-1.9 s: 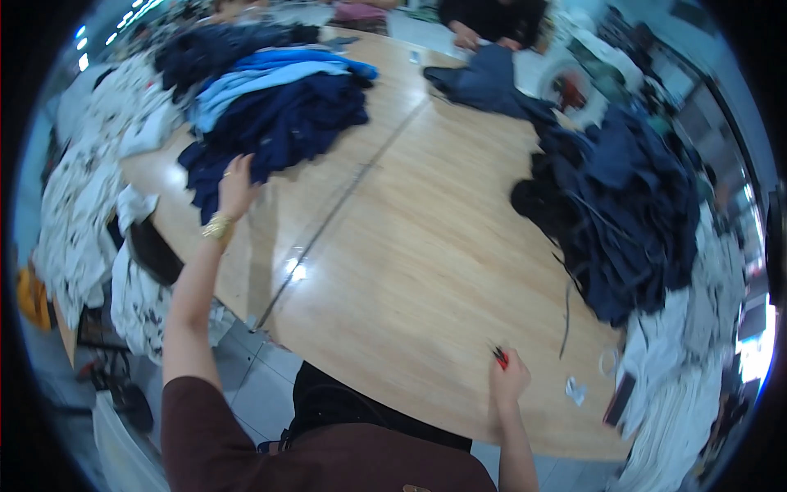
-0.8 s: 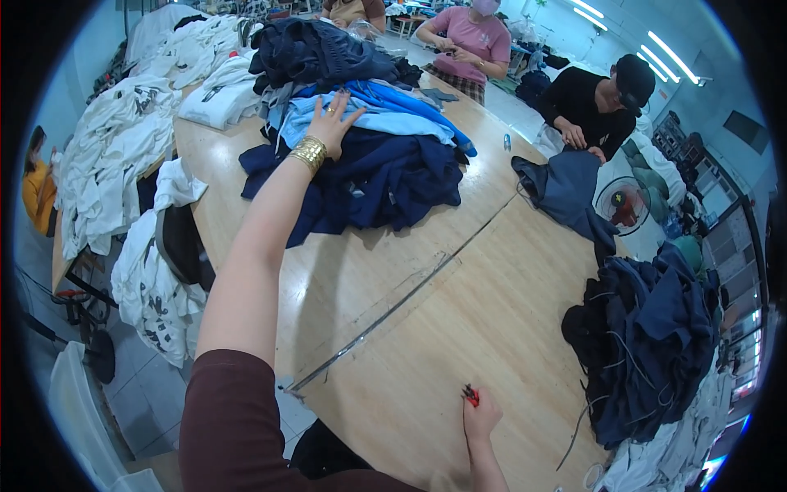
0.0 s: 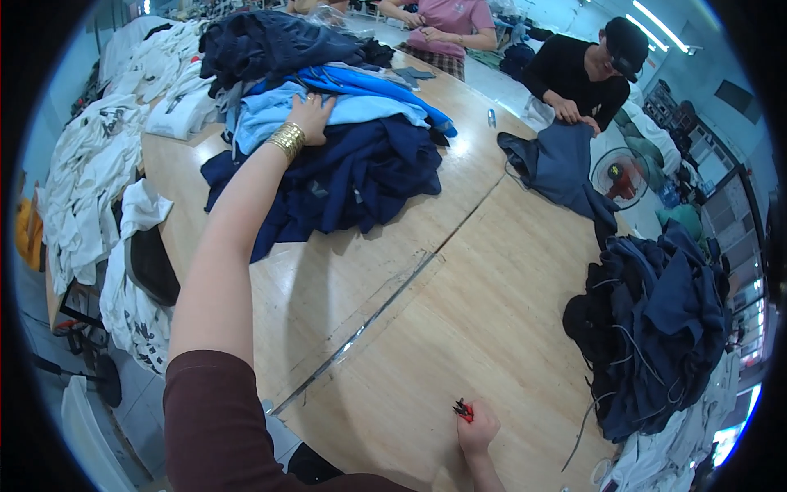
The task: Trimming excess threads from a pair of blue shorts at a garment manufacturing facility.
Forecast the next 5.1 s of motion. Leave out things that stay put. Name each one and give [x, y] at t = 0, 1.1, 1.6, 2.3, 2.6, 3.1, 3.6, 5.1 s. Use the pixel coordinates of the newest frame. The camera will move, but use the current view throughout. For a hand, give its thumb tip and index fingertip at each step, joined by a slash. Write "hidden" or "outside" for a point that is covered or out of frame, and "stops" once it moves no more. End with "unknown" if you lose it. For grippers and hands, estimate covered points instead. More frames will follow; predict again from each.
red and black thread snips: [465, 412] [457, 409] [457, 407] [489, 443] [563, 460] [529, 450] [550, 431] outside
slate blue shorts: hidden hidden hidden [418, 99] [627, 405] [429, 442] [435, 430] outside
pile of navy, light blue and grey garments: [322, 129] [348, 160] [369, 179] [366, 187] stops
left hand: [319, 135]/[332, 95] [366, 156]/[361, 157] [416, 196]/[406, 182] [534, 170]/[503, 160] [758, 306]/[736, 285] [351, 322]/[353, 300] [433, 449]/[451, 433] outside
right hand: [462, 404]/[467, 411] [456, 401]/[463, 412] [458, 401]/[463, 407] [481, 441]/[483, 439] [553, 451]/[582, 431] [521, 449]/[533, 439] [539, 423]/[541, 417] outside

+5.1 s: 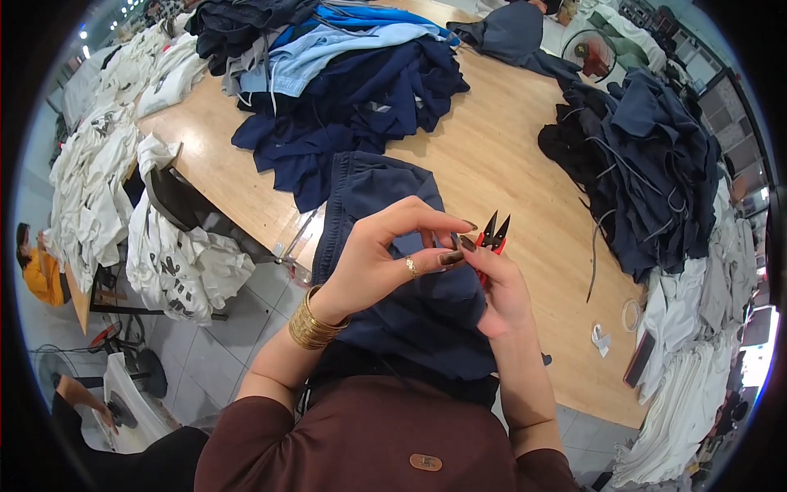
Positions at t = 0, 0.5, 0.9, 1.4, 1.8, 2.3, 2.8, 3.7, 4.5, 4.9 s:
red and black thread snips: [492, 239] [496, 248] [499, 253] [495, 250] [501, 263] [509, 246] [541, 227] [528, 222] [473, 279] [492, 281]
slate blue shorts: [406, 289] [408, 294] [407, 290] [407, 289] [410, 307] [419, 288] [425, 266] [380, 241] [385, 242] [398, 242]
left hand: [447, 259]/[459, 224] [454, 264]/[458, 240] [450, 269]/[456, 246] [442, 252]/[445, 250] [443, 287]/[436, 280] [441, 261]/[433, 262] [375, 197]/[370, 208] [463, 271]/[461, 277] [444, 260]/[458, 262] [450, 259]/[463, 266]
right hand: [466, 245]/[448, 236] [469, 252]/[454, 246] [468, 260]/[464, 269] [463, 261]/[455, 265] [461, 271]/[466, 283] [478, 249]/[480, 262] [509, 233]/[507, 241] [500, 221]/[499, 229] [456, 272]/[462, 261] [478, 267]/[484, 263]

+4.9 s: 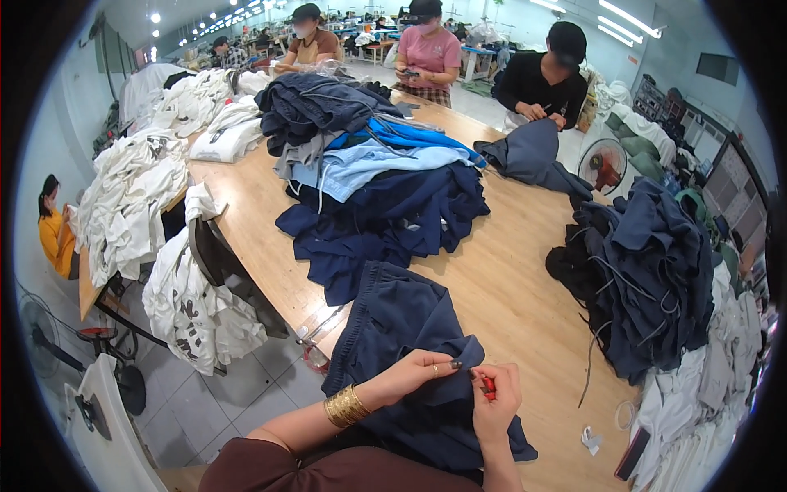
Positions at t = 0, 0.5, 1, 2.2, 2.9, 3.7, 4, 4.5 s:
red and black thread snips: [487, 386] [522, 369] [504, 371] hidden [519, 369] [508, 368] [505, 369] [520, 363]
slate blue shorts: [412, 347] [429, 378] [441, 388] stops
left hand: [453, 365]/[464, 372] [461, 348]/[464, 358] [467, 357]/[465, 366] [467, 356]/[465, 365] [466, 358]/[466, 366] [466, 355]/[475, 355] stops
right hand: [476, 374]/[482, 371] [499, 371]/[516, 358] [492, 373]/[505, 364] unknown

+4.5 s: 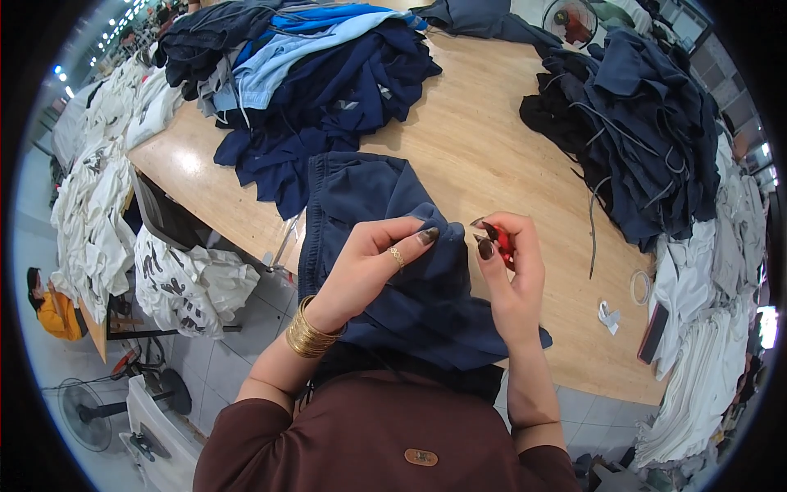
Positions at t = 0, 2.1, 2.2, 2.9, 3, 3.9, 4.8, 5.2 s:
red and black thread snips: [502, 242] [483, 256] [487, 257] [489, 240] [483, 247] [504, 315] [500, 296] [501, 300]
slate blue shorts: [408, 285] [414, 286] [414, 286] [410, 285] [384, 242] [387, 250] stops
left hand: [427, 237]/[438, 244] [431, 244]/[446, 241] [432, 245]/[447, 243] [409, 235]/[416, 229] [429, 260]/[447, 268] [436, 247]/[454, 252] [425, 271]/[444, 276] [445, 281]/[436, 269]
right hand: [464, 249]/[479, 229] [467, 258]/[482, 244] [467, 258]/[483, 245] [465, 246]/[470, 234] [471, 247]/[469, 227] [488, 282]/[493, 277] [482, 297]/[491, 278] [466, 292]/[469, 274]

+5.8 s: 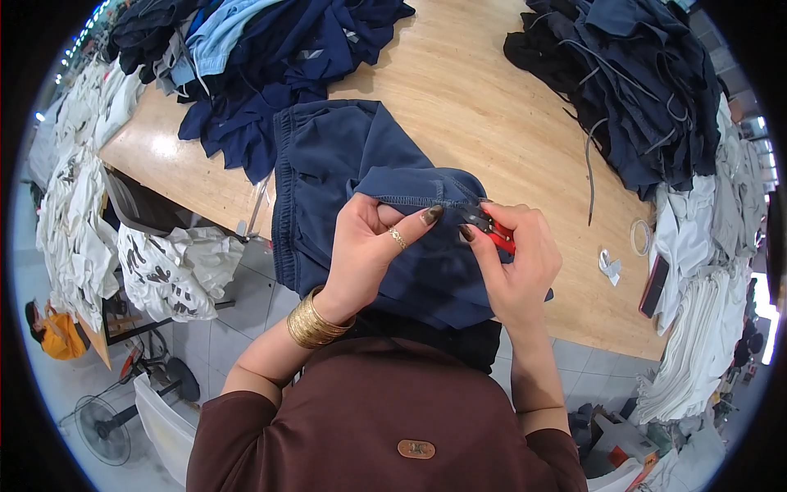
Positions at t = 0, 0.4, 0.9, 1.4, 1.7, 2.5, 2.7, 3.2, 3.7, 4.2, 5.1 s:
red and black thread snips: [493, 231] [485, 224] [524, 215] [437, 220] [558, 181] [573, 188] [551, 239] [530, 209] [563, 246] [510, 213] [452, 247]
slate blue shorts: [369, 187] [372, 187] [375, 200] [382, 230] [390, 220] [392, 224] [388, 226] [381, 195] [398, 215] [342, 200] [347, 186]
left hand: [427, 217]/[423, 191] [430, 215]/[426, 189] [424, 241]/[426, 220] [377, 207]/[375, 187] [393, 196]/[401, 187] [337, 102]/[336, 64] [302, 129]/[292, 94] [477, 216]/[482, 206] [372, 225]/[379, 217] [465, 242]/[476, 190] [356, 195]/[365, 178]
right hand: [466, 230]/[488, 212] [461, 221]/[484, 207] [496, 200]/[515, 185] [426, 223]/[440, 200] [519, 185]/[523, 173] [535, 185]/[547, 166] [534, 244]/[543, 230] [499, 210]/[500, 207] [542, 252]/[543, 233] [479, 217]/[477, 213] [427, 260]/[426, 246]

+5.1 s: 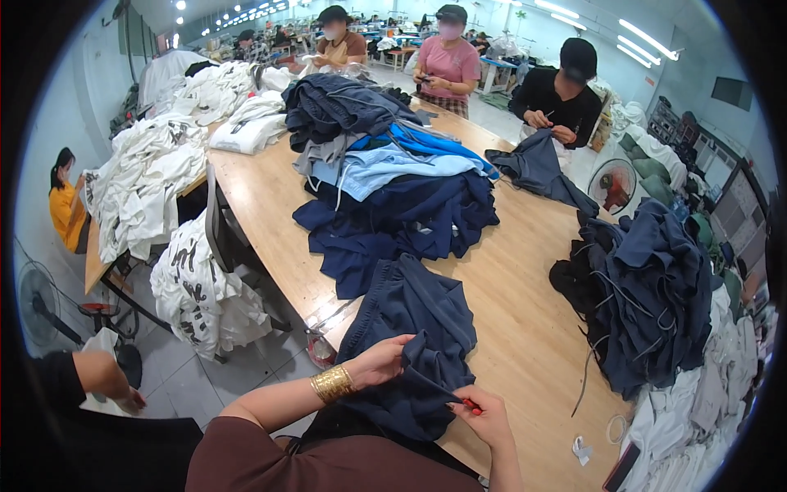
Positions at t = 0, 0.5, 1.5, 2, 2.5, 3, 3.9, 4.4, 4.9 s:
red and black thread snips: [471, 405] [512, 394] [492, 401] [492, 393] [486, 412] hidden hidden [519, 416] [512, 359]
slate blue shorts: [412, 338] [417, 356] [413, 349] [420, 343] [417, 360] [417, 360] [417, 360] [410, 354] [411, 343]
left hand: [416, 348]/[426, 339] [412, 466]/[423, 473] [391, 452]/[405, 460] [410, 447]/[426, 450] [381, 455]/[397, 445] [370, 472]/[380, 458] [373, 458]/[381, 446] [403, 452]/[426, 453] [438, 419]/[438, 429]
right hand: [449, 408]/[454, 399] [491, 390]/[492, 385] [475, 399]/[479, 389] [480, 394]/[484, 379] [475, 411]/[477, 402] [451, 471]/[443, 466] [463, 465]/[465, 460] [502, 420]/[503, 417] [488, 358]/[486, 351]

